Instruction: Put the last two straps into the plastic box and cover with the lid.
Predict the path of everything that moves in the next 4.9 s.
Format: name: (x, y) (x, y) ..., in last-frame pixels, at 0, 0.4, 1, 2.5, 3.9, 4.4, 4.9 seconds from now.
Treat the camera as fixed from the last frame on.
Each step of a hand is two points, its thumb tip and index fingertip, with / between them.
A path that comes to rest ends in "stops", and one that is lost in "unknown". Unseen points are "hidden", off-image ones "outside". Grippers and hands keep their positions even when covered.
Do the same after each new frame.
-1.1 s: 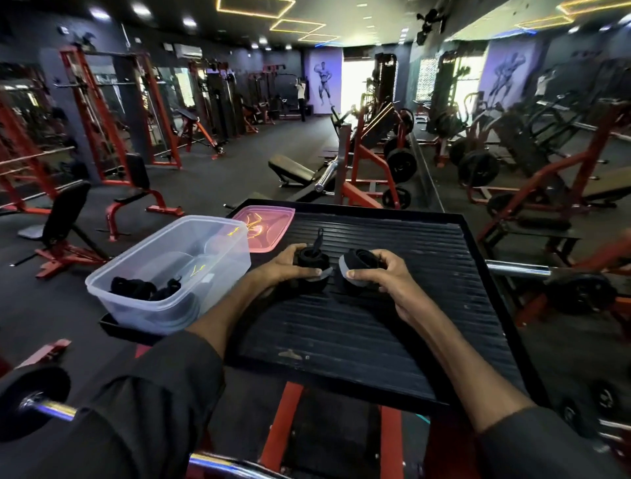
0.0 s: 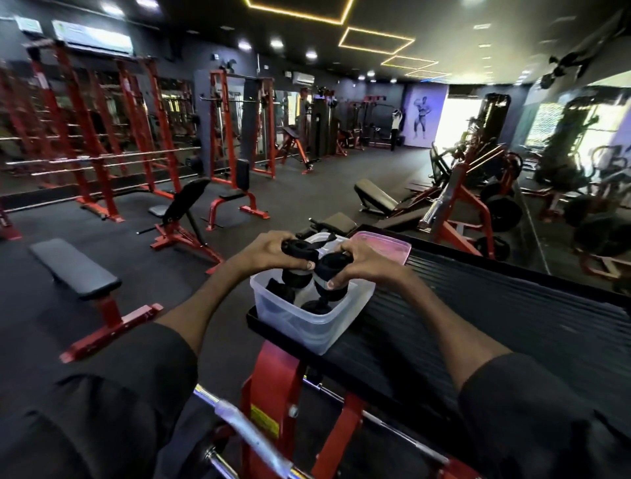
rolled black and grey strap: (298, 262) (301, 277) (308, 283) hidden hidden hidden hidden
rolled black and grey strap: (332, 275) (328, 289) (340, 297) hidden hidden hidden hidden
clear plastic box: (314, 298) (314, 298) (321, 291) (457, 354) stops
pink plastic lid: (382, 248) (382, 248) (382, 248) (368, 254) (471, 210) (480, 290) (481, 305)
left hand: (312, 270)/(305, 257) (310, 284)/(304, 272) (299, 250)/(300, 253) (325, 268)/(330, 258) (424, 181)/(426, 179) (450, 259)/(446, 251) (447, 277)/(444, 271)
right hand: (330, 290)/(329, 270) (335, 299)/(326, 279) (340, 286)/(364, 263) (369, 281)/(368, 274) (524, 184)/(541, 172) (501, 268)/(522, 265) (505, 284)/(526, 275)

